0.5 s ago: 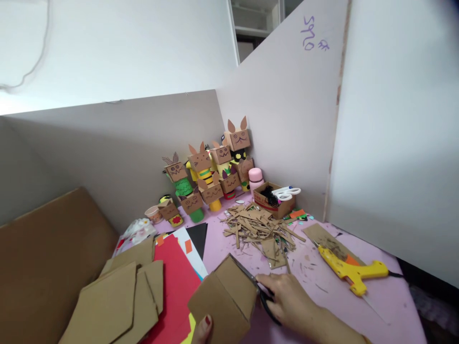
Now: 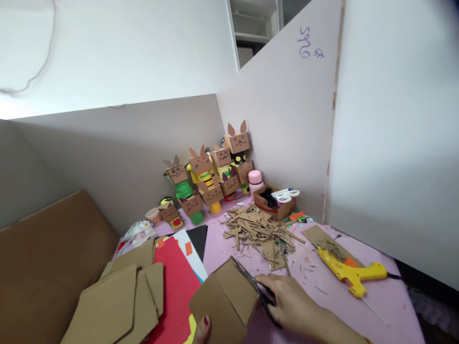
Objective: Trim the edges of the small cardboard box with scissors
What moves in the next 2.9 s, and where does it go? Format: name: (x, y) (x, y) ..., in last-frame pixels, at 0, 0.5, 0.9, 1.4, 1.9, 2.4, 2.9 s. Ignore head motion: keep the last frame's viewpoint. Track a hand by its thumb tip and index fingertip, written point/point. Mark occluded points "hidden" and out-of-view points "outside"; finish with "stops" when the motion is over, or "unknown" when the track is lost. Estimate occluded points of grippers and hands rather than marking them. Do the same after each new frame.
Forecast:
black-handled scissors: (259, 288) (262, 284) (260, 291) (263, 289) (264, 285) stops
right hand: (271, 304)/(259, 299) (265, 296)/(258, 295) (264, 306)/(261, 303) (273, 301)/(265, 299) (276, 298)/(267, 299) (282, 299)/(269, 295) (282, 300)/(268, 293)

